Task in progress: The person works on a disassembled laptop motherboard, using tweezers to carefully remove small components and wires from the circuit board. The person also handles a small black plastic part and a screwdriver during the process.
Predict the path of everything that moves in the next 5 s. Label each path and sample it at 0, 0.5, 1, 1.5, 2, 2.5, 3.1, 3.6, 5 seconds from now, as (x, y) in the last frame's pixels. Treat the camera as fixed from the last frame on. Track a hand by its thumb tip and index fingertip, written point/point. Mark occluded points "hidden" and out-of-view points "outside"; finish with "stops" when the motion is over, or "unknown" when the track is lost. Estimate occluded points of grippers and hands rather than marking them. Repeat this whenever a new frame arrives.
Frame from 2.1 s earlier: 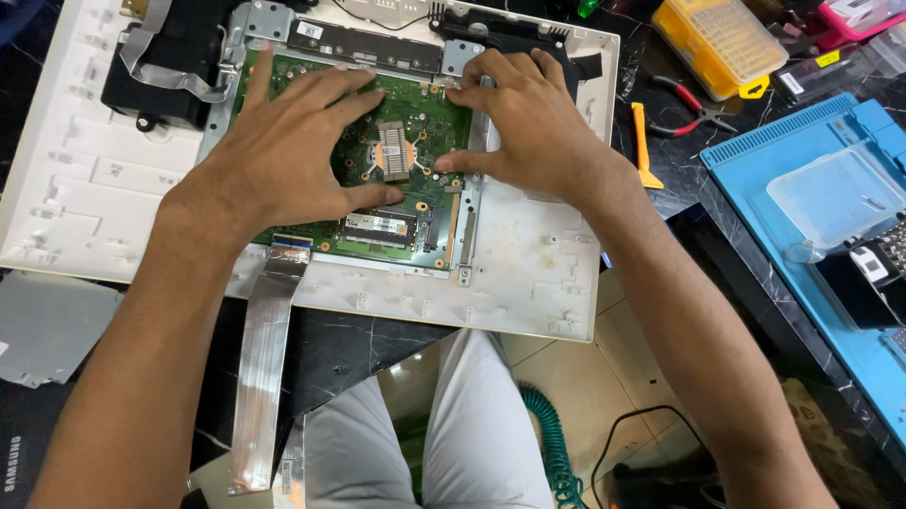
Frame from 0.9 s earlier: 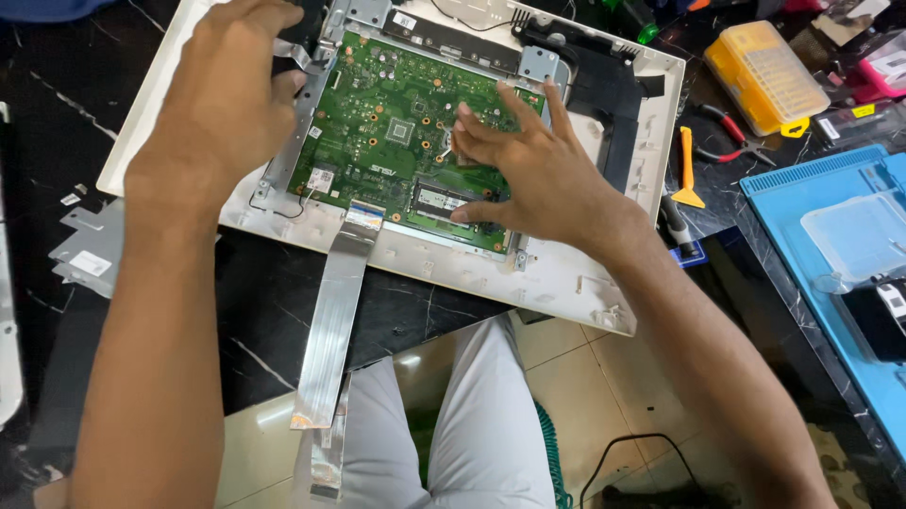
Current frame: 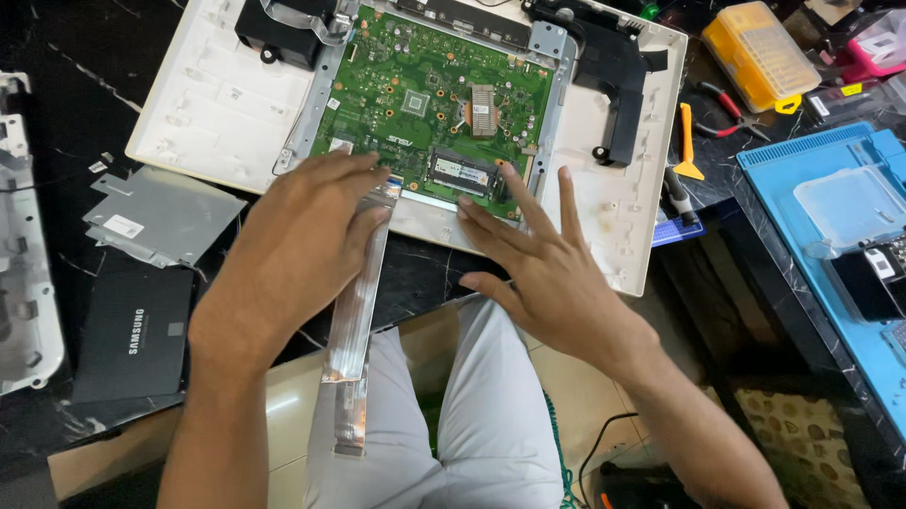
left hand: (380, 212)/(389, 170) (430, 227)/(410, 177) (476, 241)/(463, 188) (452, 208)/(448, 143) (368, 47)/(359, 13) (343, 8)/(352, 13) (350, 31)/(357, 39) (359, 36)/(357, 35) (361, 34)/(360, 30)
right hand: (463, 281)/(456, 213) (447, 264)/(458, 199) (465, 192)/(479, 115) (466, 181)/(467, 115) (421, 78)/(413, 38) (392, 30)/(379, 8) (395, 43)/(386, 26) (373, 28)/(366, 13) (379, 23)/(368, 2)

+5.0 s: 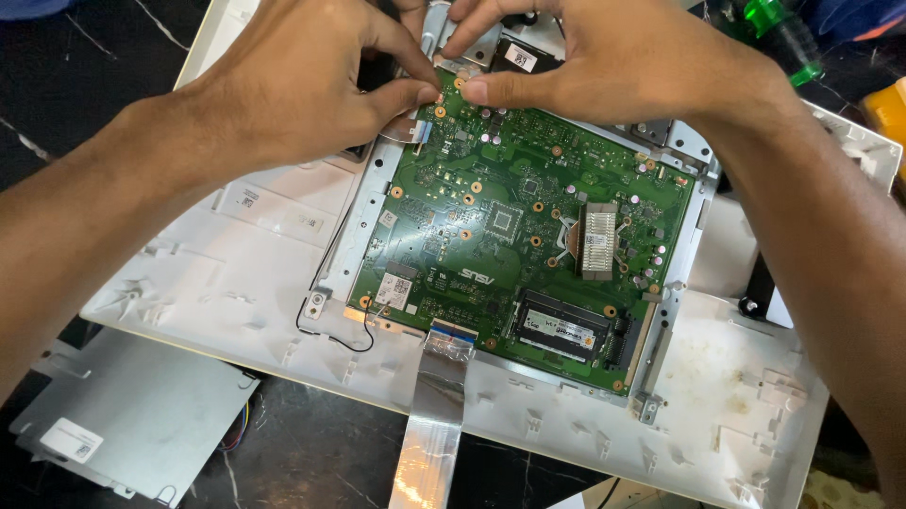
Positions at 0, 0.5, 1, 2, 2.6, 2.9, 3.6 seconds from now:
right hand: (467, 93)/(452, 54) (464, 101)/(450, 56) (460, 89)/(453, 76) (477, 102)/(446, 93) (487, 99)/(447, 90) (480, 87)/(456, 81) (496, 46)/(457, 42)

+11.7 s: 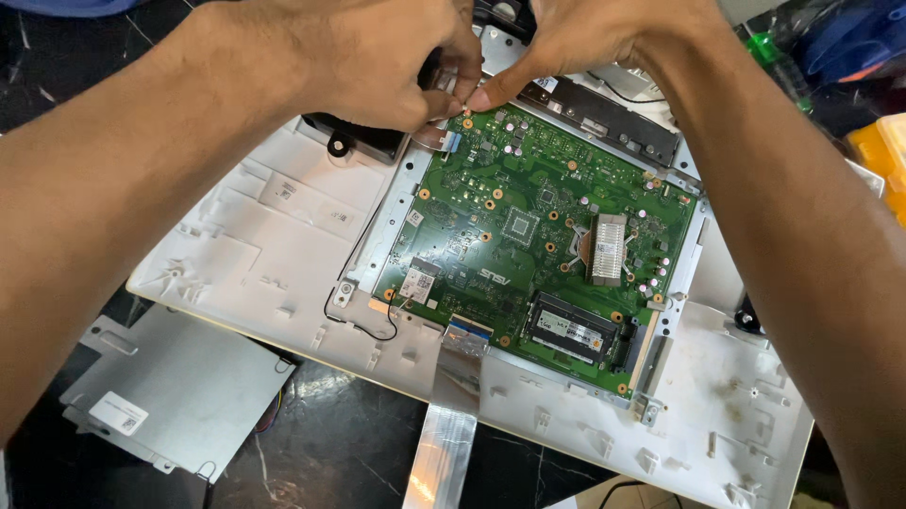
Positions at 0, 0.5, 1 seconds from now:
left hand: (443, 118)/(446, 94) (429, 110)/(449, 96) (463, 112)/(457, 102)

